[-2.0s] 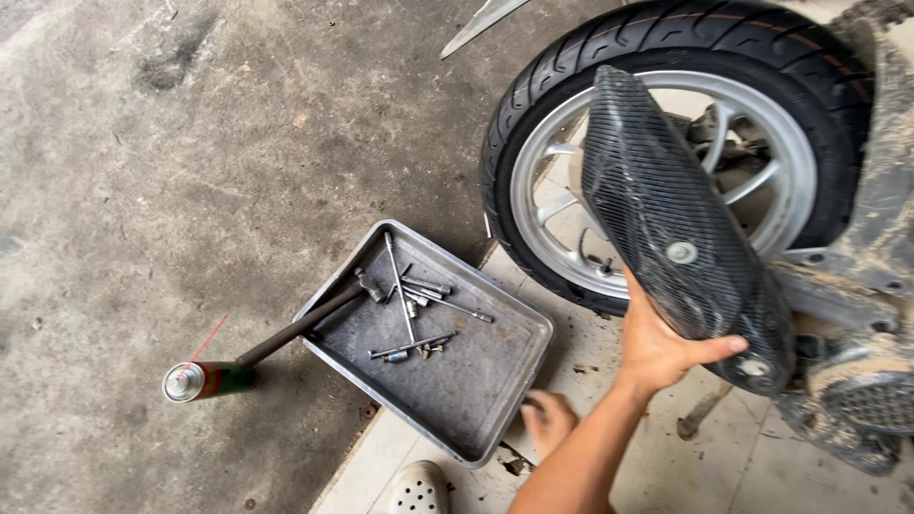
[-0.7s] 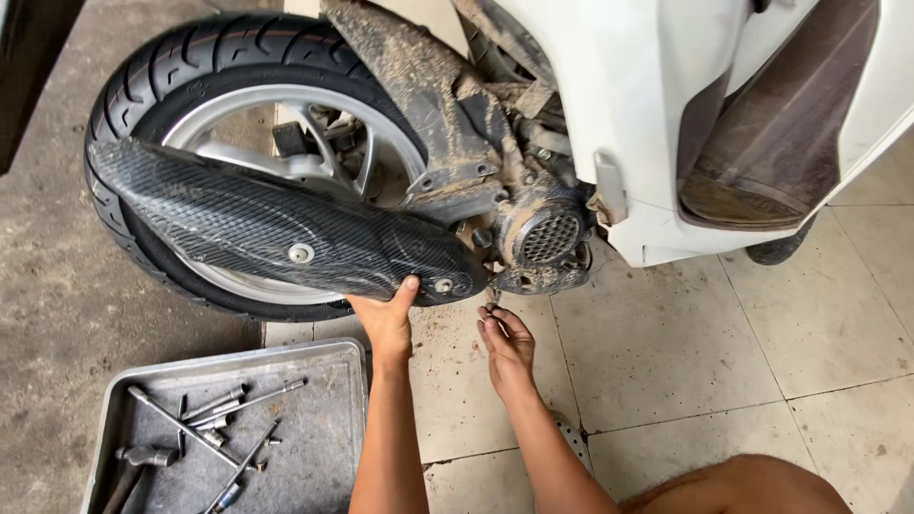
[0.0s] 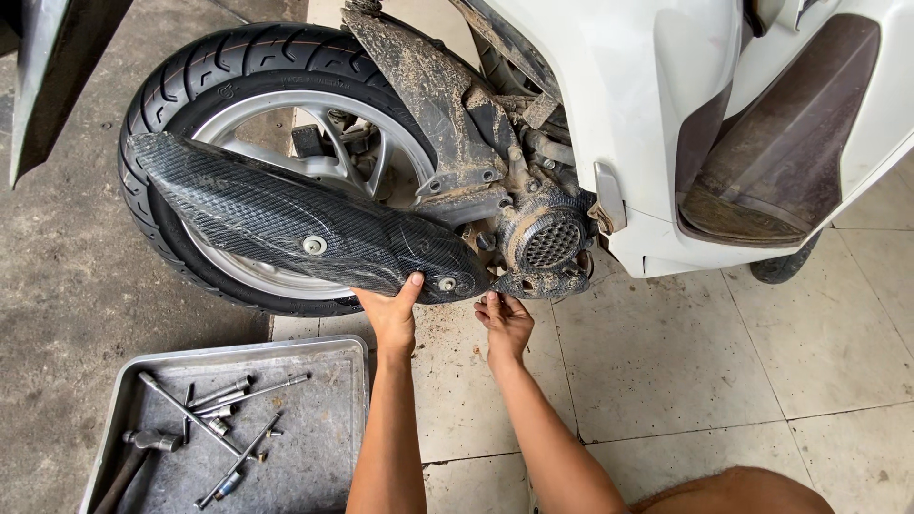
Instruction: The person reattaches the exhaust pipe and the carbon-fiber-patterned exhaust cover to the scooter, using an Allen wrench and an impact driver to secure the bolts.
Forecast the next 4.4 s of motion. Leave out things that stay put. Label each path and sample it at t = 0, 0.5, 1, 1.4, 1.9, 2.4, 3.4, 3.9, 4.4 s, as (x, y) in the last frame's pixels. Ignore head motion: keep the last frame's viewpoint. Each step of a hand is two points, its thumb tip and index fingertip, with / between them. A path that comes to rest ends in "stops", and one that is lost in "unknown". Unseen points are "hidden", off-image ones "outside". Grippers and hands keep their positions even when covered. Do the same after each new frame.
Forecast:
exhaust muffler with carbon-fiber-patterned cover: (303, 226) (305, 225) (307, 225) (307, 226) (309, 225) (331, 221) (320, 220) (266, 251) (319, 248)
left hand: (428, 278)/(365, 254) (428, 277)/(364, 256) (429, 277)/(366, 255) (431, 278)/(366, 256) (429, 279)/(366, 255) (426, 275)/(359, 253) (426, 270)/(370, 256) (281, 336)/(308, 266) (356, 298)/(338, 257)
right hand: (493, 295)/(491, 297) (484, 306)/(476, 313) (490, 299)/(484, 315) (489, 305)/(488, 312) (489, 305)/(488, 313) (476, 305)/(468, 326) (493, 213)/(484, 180) (308, 455)/(296, 448) (250, 467)/(248, 456)

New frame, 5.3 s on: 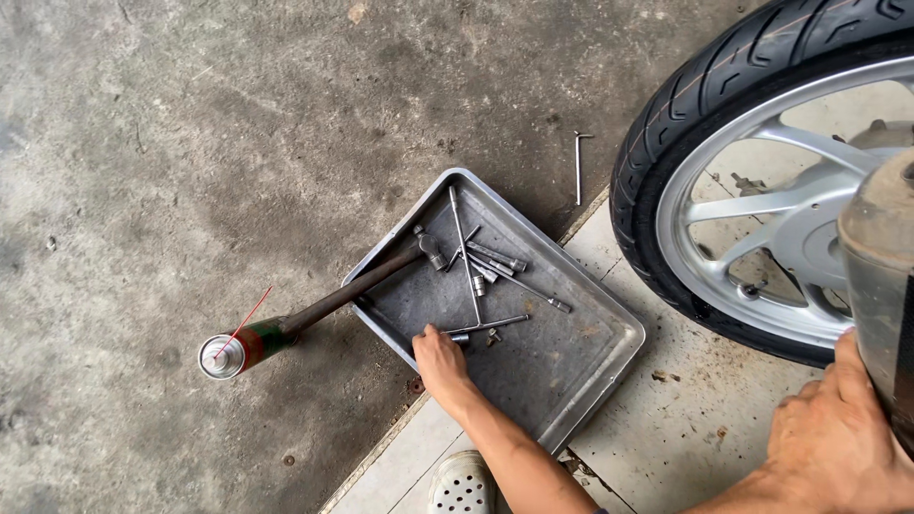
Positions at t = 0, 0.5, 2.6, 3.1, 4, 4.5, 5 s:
exhaust muffler with carbon-fiber-patterned cover: (883, 286) outside outside outside outside outside (896, 276)
silver L-shaped Allen wrench: (578, 166) (578, 166) hidden outside outside outside outside
left hand: outside/(847, 333) (859, 434)/(826, 348) outside outside outside outside outside
right hand: (432, 352)/(427, 355) (570, 319)/(567, 330) outside outside outside outside outside

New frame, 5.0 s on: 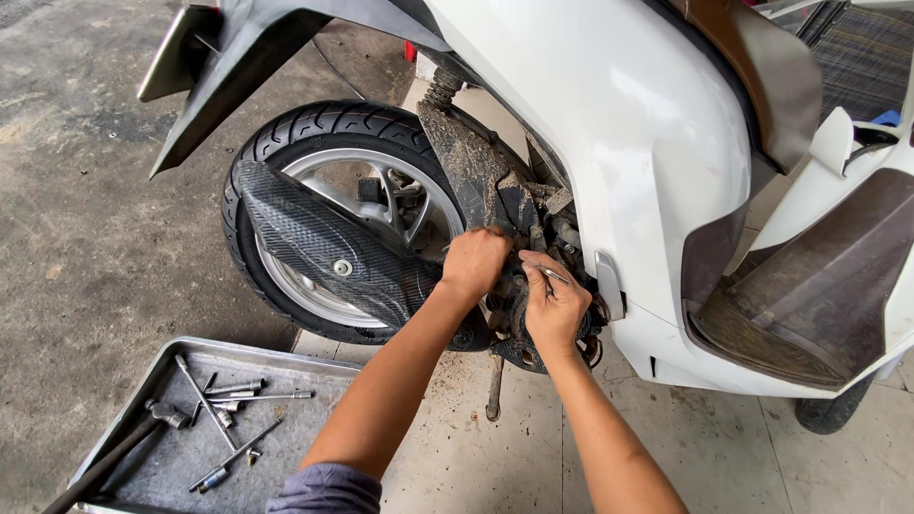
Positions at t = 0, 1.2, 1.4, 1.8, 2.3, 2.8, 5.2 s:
silver L-shaped Allen wrench: (543, 270) (524, 284) (528, 286) (521, 290) (529, 292) (523, 290) (459, 299)
left hand: (501, 258)/(501, 259) (468, 249)/(461, 246) (467, 248)/(460, 246) (464, 251)/(462, 247) (463, 251)/(464, 246) (466, 250)/(464, 247) (409, 239)/(397, 246)
right hand: (530, 268)/(525, 266) (512, 283)/(525, 287) (513, 279)/(524, 282) (509, 279)/(521, 287) (519, 281)/(516, 283) (513, 280)/(513, 281) (468, 298)/(455, 300)

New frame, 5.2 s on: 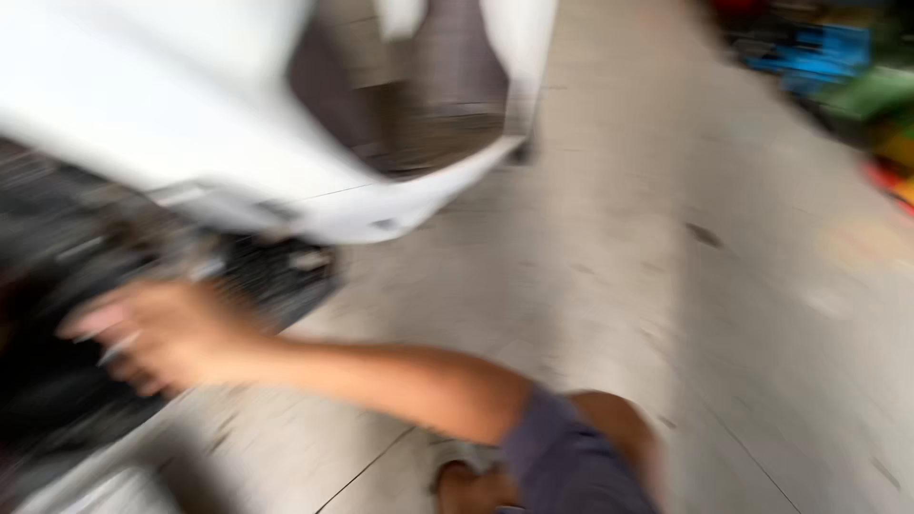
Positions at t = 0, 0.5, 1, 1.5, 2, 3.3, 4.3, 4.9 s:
silver L-shaped Allen wrench: (117, 347) (170, 278) (171, 284) (168, 272) (176, 268) (148, 264) (166, 268) (165, 272)
left hand: (13, 287)/(1, 310) (101, 246)/(92, 249) (86, 239)/(84, 243) (86, 239)/(84, 244) (83, 243)/(82, 243) (90, 240)/(86, 246) (93, 240)/(87, 243) (83, 243)/(81, 245)
right hand: (124, 341)/(118, 348) (198, 275)/(162, 249) (218, 327)/(165, 309) (213, 261)/(163, 255) (222, 332)/(200, 308) (155, 297)/(225, 308) (176, 340)/(219, 307) (228, 289)/(175, 265)

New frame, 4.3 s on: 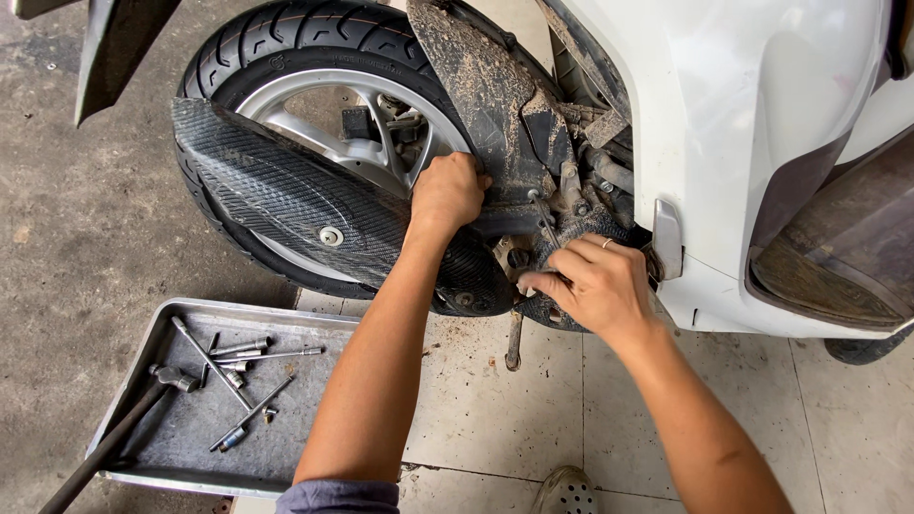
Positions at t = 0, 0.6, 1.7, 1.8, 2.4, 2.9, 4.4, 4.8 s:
silver L-shaped Allen wrench: (548, 234) (551, 238) (542, 269) (550, 256) (505, 253) (482, 299) (480, 237) (474, 242)
silver socket-head bolt: hidden hidden hidden hidden (440, 207) (452, 238) hidden hidden
left hand: (484, 183)/(473, 182) (482, 182)/(473, 182) (484, 182)/(473, 181) (486, 177)/(471, 167) (437, 196)/(453, 203) (459, 225)/(474, 234) (489, 182)/(477, 184) (489, 180)/(477, 180)
right hand: (523, 286)/(551, 281) (576, 275)/(564, 238) (541, 300)/(538, 278) (553, 298)/(545, 286) (548, 334)/(527, 333) (502, 401)/(489, 404) (464, 293)/(459, 288) (501, 274)/(471, 248)

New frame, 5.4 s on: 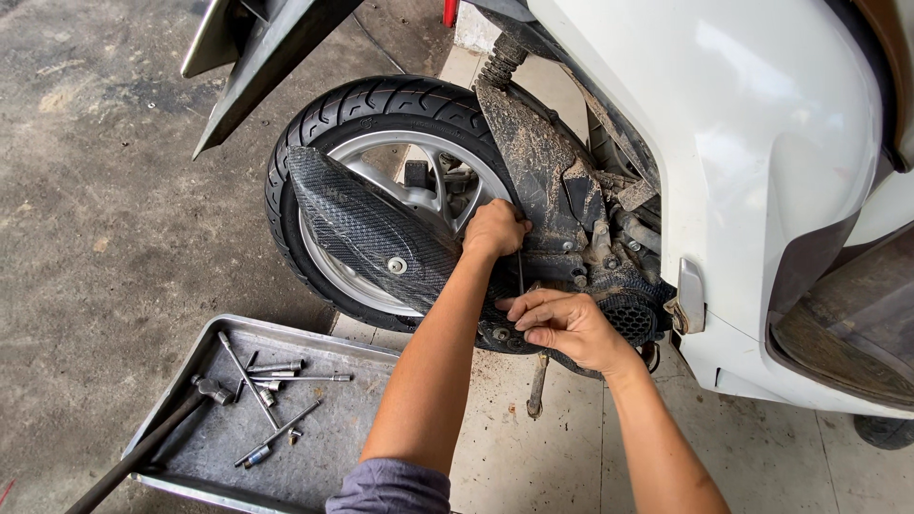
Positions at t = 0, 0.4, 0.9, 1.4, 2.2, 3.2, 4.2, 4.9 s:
right hand: (523, 342)/(515, 331) (499, 331)/(497, 315) (535, 332)/(524, 301) (519, 303)/(504, 286) (501, 334)/(506, 322) (535, 355)/(516, 329) (533, 337)/(506, 316) (498, 316)/(503, 292)

